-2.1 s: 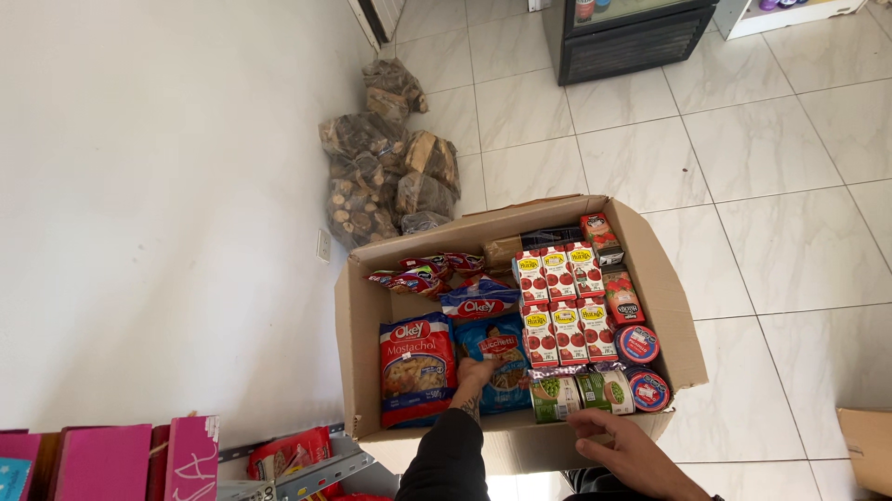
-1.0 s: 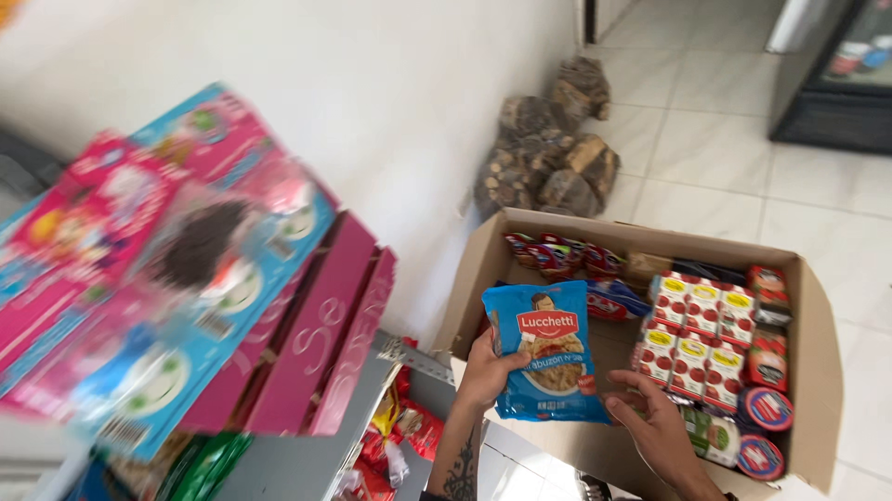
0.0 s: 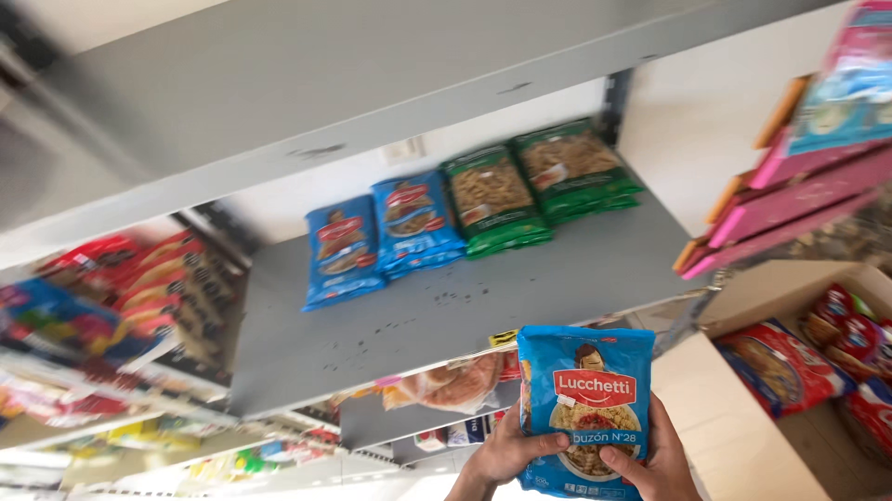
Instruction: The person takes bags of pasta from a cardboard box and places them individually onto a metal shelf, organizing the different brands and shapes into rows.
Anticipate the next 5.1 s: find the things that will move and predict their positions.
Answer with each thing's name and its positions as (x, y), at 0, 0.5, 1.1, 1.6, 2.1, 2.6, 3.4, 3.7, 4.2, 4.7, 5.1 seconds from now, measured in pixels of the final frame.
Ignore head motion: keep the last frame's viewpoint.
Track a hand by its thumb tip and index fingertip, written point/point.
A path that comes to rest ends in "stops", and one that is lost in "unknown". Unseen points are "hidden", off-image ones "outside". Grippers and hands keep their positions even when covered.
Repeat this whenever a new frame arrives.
blue Lucchetti Tirabuzón pasta bag: (585, 412) (476, 417) (416, 258) (422, 205) (427, 217) (418, 215) (407, 198) stops
left hand: (567, 437)/(575, 389) (444, 448)/(448, 397) (385, 270)/(376, 240) (402, 193)/(396, 193) (447, 198)/(430, 177) (452, 207)/(436, 177) (651, 492)/(666, 483) (707, 497)/(725, 491) (832, 462)/(827, 455) (787, 439)/(796, 368) (761, 420)/(793, 365)
right hand: (604, 440)/(621, 387) (489, 439)/(514, 381) (513, 439)/(515, 391) (528, 445)/(527, 405) (524, 444)/(524, 408) (530, 455)/(525, 423) (617, 486)/(598, 455) outside/(675, 472) outside outside outside

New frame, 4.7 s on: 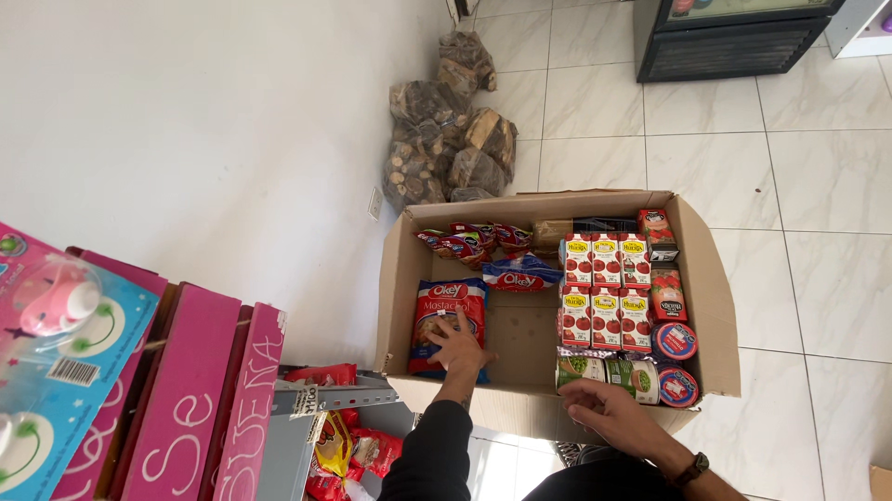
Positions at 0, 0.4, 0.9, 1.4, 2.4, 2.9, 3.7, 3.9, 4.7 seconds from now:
red Okey Mostachol pasta bag: (449, 324) (449, 326) (460, 311) (494, 337) (480, 406) outside outside outside outside
left hand: (501, 357)/(457, 308) (484, 356)/(456, 306) (475, 343)/(453, 305) (479, 372)/(464, 332) (489, 437)/(472, 377) outside/(421, 464) unknown
right hand: (570, 409)/(558, 396) (568, 402)/(556, 390) (565, 402)/(553, 392) (563, 384)/(552, 366) (495, 446)/(487, 379) outside outside outside outside

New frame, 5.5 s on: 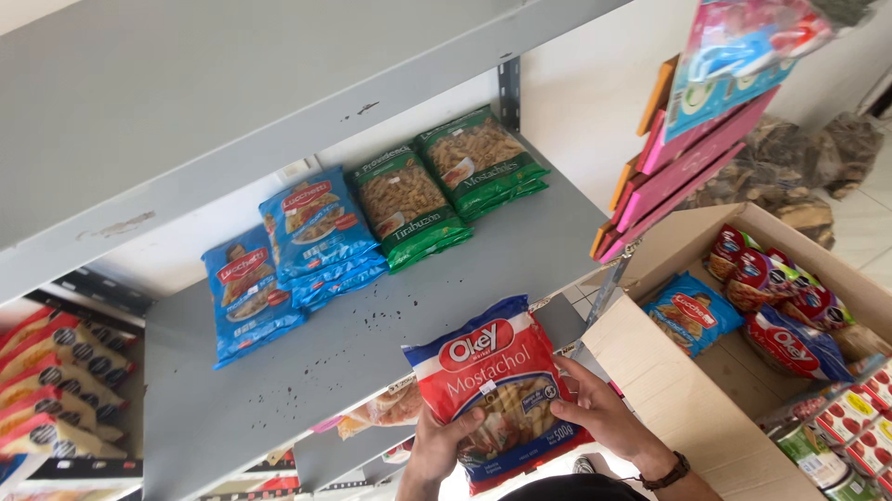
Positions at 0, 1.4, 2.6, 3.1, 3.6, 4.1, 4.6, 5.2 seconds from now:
red Okey Mostachol pasta bag: (498, 392) (174, 417) (197, 409) (161, 371) (172, 333) (155, 345) stops
left hand: (486, 410)/(478, 370) (160, 410)/(150, 392) (160, 397)/(153, 377) (115, 350)/(111, 326) (137, 319)/(129, 300) (201, 311)/(178, 288) (210, 315)/(186, 290) (218, 310)/(192, 284)
right hand: (556, 398)/(544, 355) (472, 444)/(460, 426) (460, 451)/(449, 436) (474, 444)/(464, 429) (499, 443)/(489, 423) (483, 451)/(474, 426) unknown

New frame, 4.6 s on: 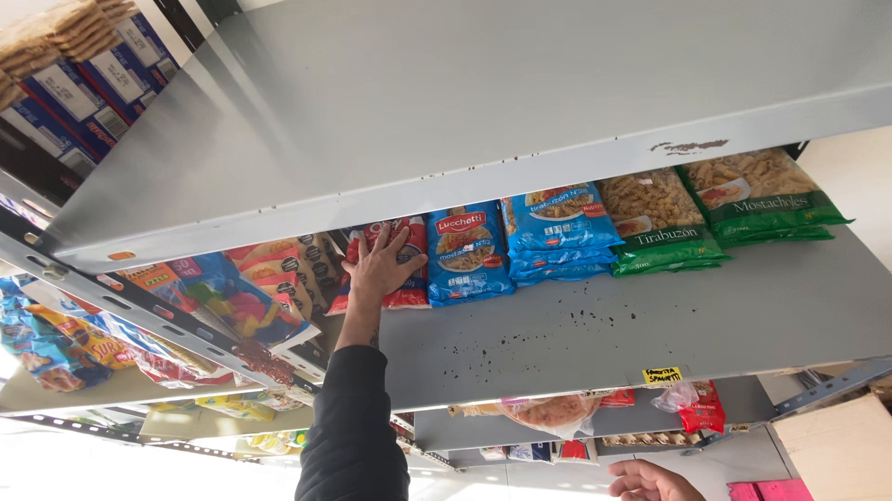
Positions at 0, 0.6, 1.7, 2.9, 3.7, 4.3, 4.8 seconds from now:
left hand: (427, 256)/(406, 227) (435, 254)/(413, 224) (748, 216)/(712, 179) (776, 212)/(730, 165) (635, 258)/(665, 213) (652, 272)/(675, 216) (659, 273)/(685, 216)

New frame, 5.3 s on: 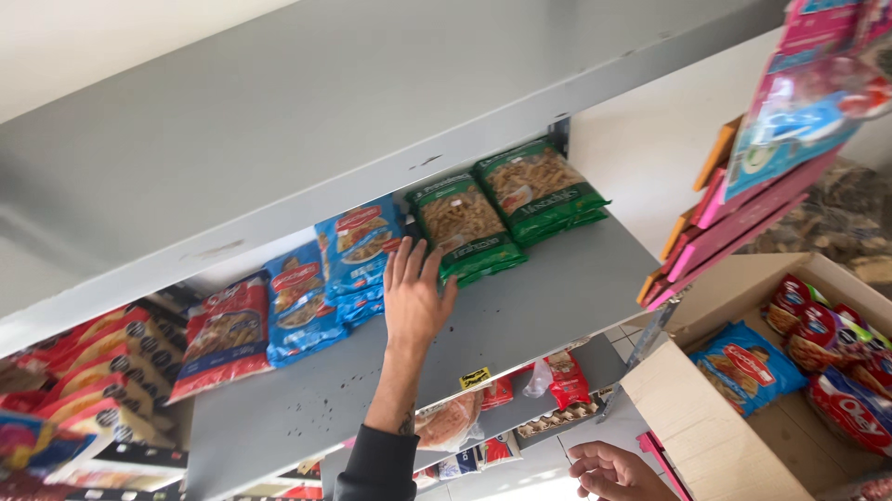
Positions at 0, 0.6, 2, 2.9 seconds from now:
blue Lucchetti Tirabuzón pasta bag: (362, 242) (366, 241) (382, 237) (382, 237)
stack of blue Lucchetti pasta bags: (364, 288) (385, 282) (394, 277) (394, 277)
left hand: (453, 278)/(441, 249) (386, 313)/(337, 264) (297, 341)/(259, 322) (296, 340)/(272, 307)
right hand: (583, 473)/(571, 456) (522, 464)/(512, 444) (471, 488)/(465, 474) (463, 493)/(456, 476)

